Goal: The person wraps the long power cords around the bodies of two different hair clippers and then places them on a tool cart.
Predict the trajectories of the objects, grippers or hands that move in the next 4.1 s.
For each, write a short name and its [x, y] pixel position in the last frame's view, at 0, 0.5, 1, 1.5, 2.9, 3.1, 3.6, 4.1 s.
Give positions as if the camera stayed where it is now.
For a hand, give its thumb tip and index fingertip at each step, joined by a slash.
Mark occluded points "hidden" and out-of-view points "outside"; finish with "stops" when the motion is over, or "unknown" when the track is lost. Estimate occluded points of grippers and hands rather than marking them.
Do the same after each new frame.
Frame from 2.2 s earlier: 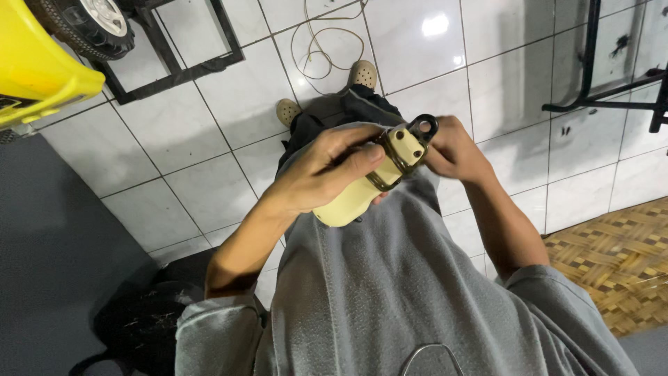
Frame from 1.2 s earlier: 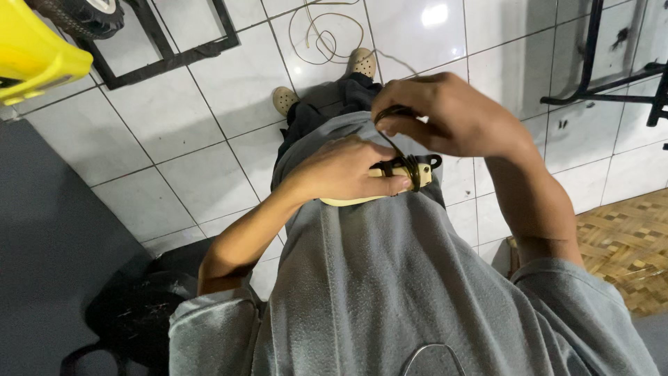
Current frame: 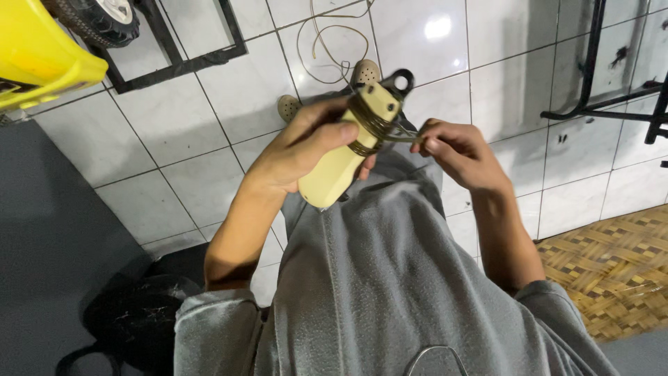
cream and black hair clipper: [354, 144] [382, 186] [362, 142] [367, 144] [361, 156] [365, 172] [373, 184] [375, 174]
long olive-gold power cord: [376, 123] [403, 162] [390, 123] [383, 123] [379, 135] [385, 154] [398, 167] [402, 164]
left hand: [357, 126]/[378, 127] [404, 193]/[384, 184] [382, 139]/[380, 134] [380, 136]/[386, 137] [364, 150]/[380, 146] [363, 159]/[379, 166] [393, 189]/[373, 183] [396, 189]/[375, 171]
right hand: [427, 144]/[415, 151] [364, 79]/[363, 81] [430, 166]/[433, 158] [404, 154]/[418, 139] [407, 160]/[404, 171] [398, 144]/[398, 152] [378, 113]/[382, 109] [401, 155]/[397, 152]

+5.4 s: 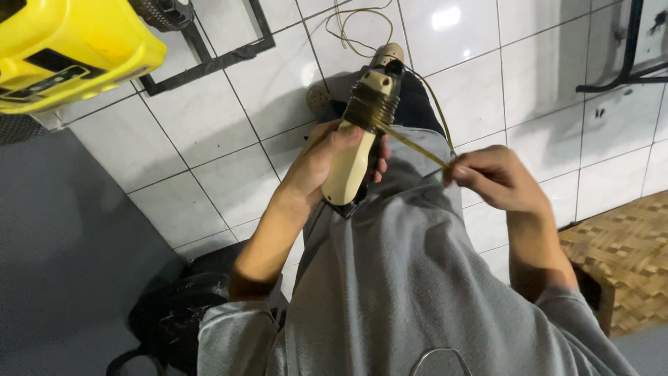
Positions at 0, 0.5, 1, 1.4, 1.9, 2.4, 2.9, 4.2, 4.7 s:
cream and black hair clipper: [361, 136] [415, 198] [428, 174] [447, 159] [391, 121] [419, 98] [393, 80] [412, 80] [434, 101]
long olive-gold power cord: [372, 109] [437, 187] [451, 157] [466, 143] [434, 41] [430, 73] [406, 49] [412, 55] [401, 83]
left hand: [362, 132]/[384, 136] [430, 211]/[406, 200] [429, 205]/[414, 174] [447, 186]/[437, 148] [414, 133]/[403, 103] [428, 118]/[407, 75] [393, 102]/[369, 67] [400, 112]/[386, 83] [412, 124]/[421, 102]
right hand: [455, 172]/[448, 183] [384, 126]/[386, 118] [424, 88]/[427, 79] [414, 57]/[418, 56] [420, 121]/[426, 111] [447, 112]/[462, 104] [460, 110]/[451, 79] [484, 132]/[485, 142] [445, 111]/[439, 119]

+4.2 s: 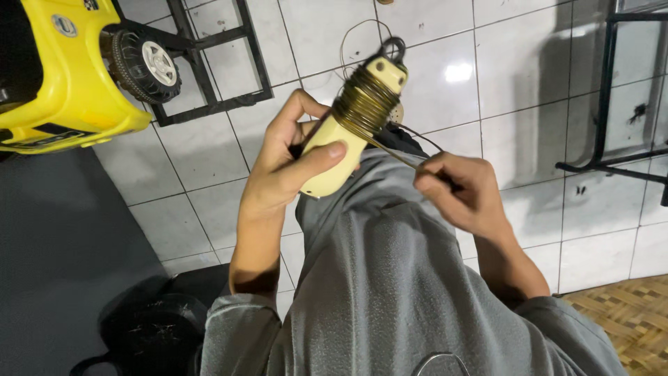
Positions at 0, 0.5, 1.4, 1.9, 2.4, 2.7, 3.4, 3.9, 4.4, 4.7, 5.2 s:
cream and black hair clipper: [352, 125] [362, 145] [391, 158] [380, 134] [368, 134] [366, 140] [410, 197] [391, 141] [378, 123] [390, 132] [362, 119]
long olive-gold power cord: [365, 104] [366, 126] [413, 141] [392, 114] [378, 114] [370, 127] [423, 191] [409, 130] [386, 106] [404, 122] [370, 101]
left hand: [338, 151]/[331, 125] [339, 162]/[353, 144] [395, 172]/[385, 157] [374, 143]/[372, 135] [340, 134]/[382, 124] [332, 136]/[380, 139] [400, 207]/[409, 203] [392, 163]/[381, 138] [380, 136]/[380, 120] [386, 157]/[380, 130] [349, 126]/[352, 120]
right hand: [423, 177]/[426, 185] [403, 154]/[399, 161] [423, 194]/[429, 192] [423, 158]/[413, 179] [436, 172]/[439, 188] [443, 152]/[436, 161] [390, 134]/[390, 136] [413, 164]/[423, 156] [391, 146]/[413, 141] [421, 159]/[407, 176] [431, 164]/[423, 165]

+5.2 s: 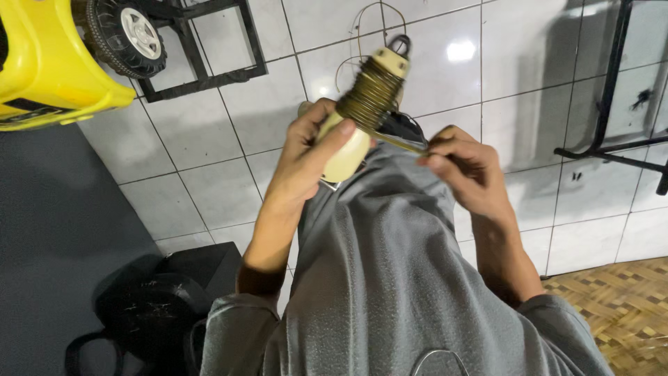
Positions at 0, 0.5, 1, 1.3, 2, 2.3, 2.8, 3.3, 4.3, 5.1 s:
cream and black hair clipper: [362, 115] [398, 162] [414, 196] [405, 186] [403, 123] [392, 112] [362, 102] [406, 166] [399, 130] [381, 125]
long olive-gold power cord: [371, 96] [407, 147] [428, 192] [426, 180] [414, 114] [399, 104] [365, 84] [413, 155] [411, 119] [389, 114]
left hand: [349, 123]/[352, 116] [378, 169]/[402, 146] [405, 216]/[405, 194] [401, 206]/[387, 188] [393, 154]/[380, 99] [387, 144]/[369, 92] [348, 123]/[355, 104] [376, 178]/[378, 151] [396, 162]/[390, 121] [369, 146]/[375, 113]
right hand: [432, 162]/[424, 162] [394, 139]/[402, 131] [385, 136]/[384, 139] [412, 149]/[411, 142] [423, 149]/[397, 182] [396, 170]/[390, 170] [448, 158]/[433, 166] [389, 164]/[387, 145] [448, 182]/[447, 165] [426, 165]/[385, 176]

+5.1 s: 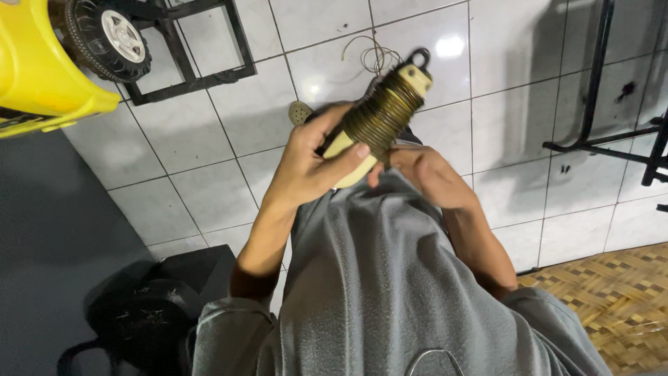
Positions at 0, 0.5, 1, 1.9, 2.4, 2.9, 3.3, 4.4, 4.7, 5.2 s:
cream and black hair clipper: [376, 125] [368, 106] [382, 121] [414, 196] [378, 111] [286, 62] [271, 65] [320, 79] [336, 115] [370, 110]
long olive-gold power cord: [383, 114] [373, 92] [386, 113] [434, 190] [388, 100] [287, 43] [274, 51] [320, 68] [335, 115] [368, 105]
left hand: [364, 148]/[369, 114] [347, 126]/[372, 117] [351, 149]/[366, 128] [393, 230]/[399, 175] [379, 150]/[358, 102] [298, 98]/[274, 58] [266, 105]/[265, 75] [310, 123]/[320, 86] [310, 144]/[353, 114] [340, 128]/[367, 112]
right hand: [422, 167]/[380, 177] [422, 148]/[417, 161] [420, 165]/[418, 171] [386, 154]/[380, 146] [406, 169]/[401, 156] [451, 131]/[446, 124] [484, 86]/[484, 85] [390, 141]/[386, 153] [397, 133]/[396, 139] [400, 122]/[404, 116]

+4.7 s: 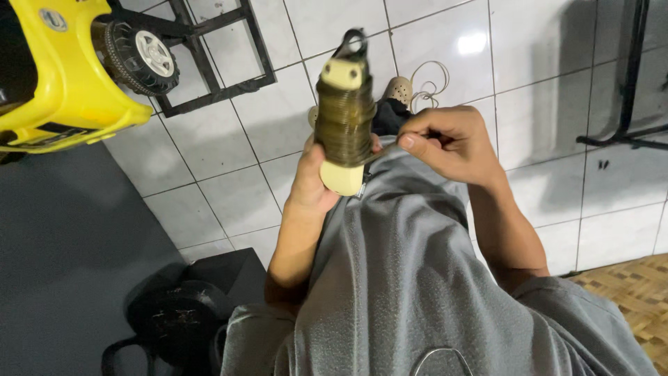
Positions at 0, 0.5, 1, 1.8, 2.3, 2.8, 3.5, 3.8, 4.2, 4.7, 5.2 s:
cream and black hair clipper: [344, 121] [378, 115] [359, 100] [378, 97] [387, 128] [374, 114] [395, 177] [406, 196] [400, 182] [344, 110] [403, 174]
long olive-gold power cord: [344, 121] [377, 110] [352, 86] [363, 88] [370, 135] [367, 125] [390, 178] [401, 196] [398, 182] [338, 114] [398, 176]
left hand: [319, 150]/[361, 119] [349, 134]/[376, 117] [332, 111]/[362, 100] [371, 119]/[380, 92] [379, 146]/[343, 70] [392, 141]/[373, 107] [390, 200]/[385, 160] [419, 240]/[405, 184] [414, 212]/[391, 153] [373, 133]/[346, 92] [412, 214]/[396, 167]
right hand: [407, 137]/[406, 142] [410, 125]/[414, 120] [401, 110]/[410, 107] [385, 154]/[398, 113] [411, 139]/[412, 115] [408, 134]/[399, 138] [413, 154]/[421, 141] [423, 137]/[421, 130] [400, 140]/[399, 137] [417, 158]/[417, 152] [433, 157]/[433, 144]

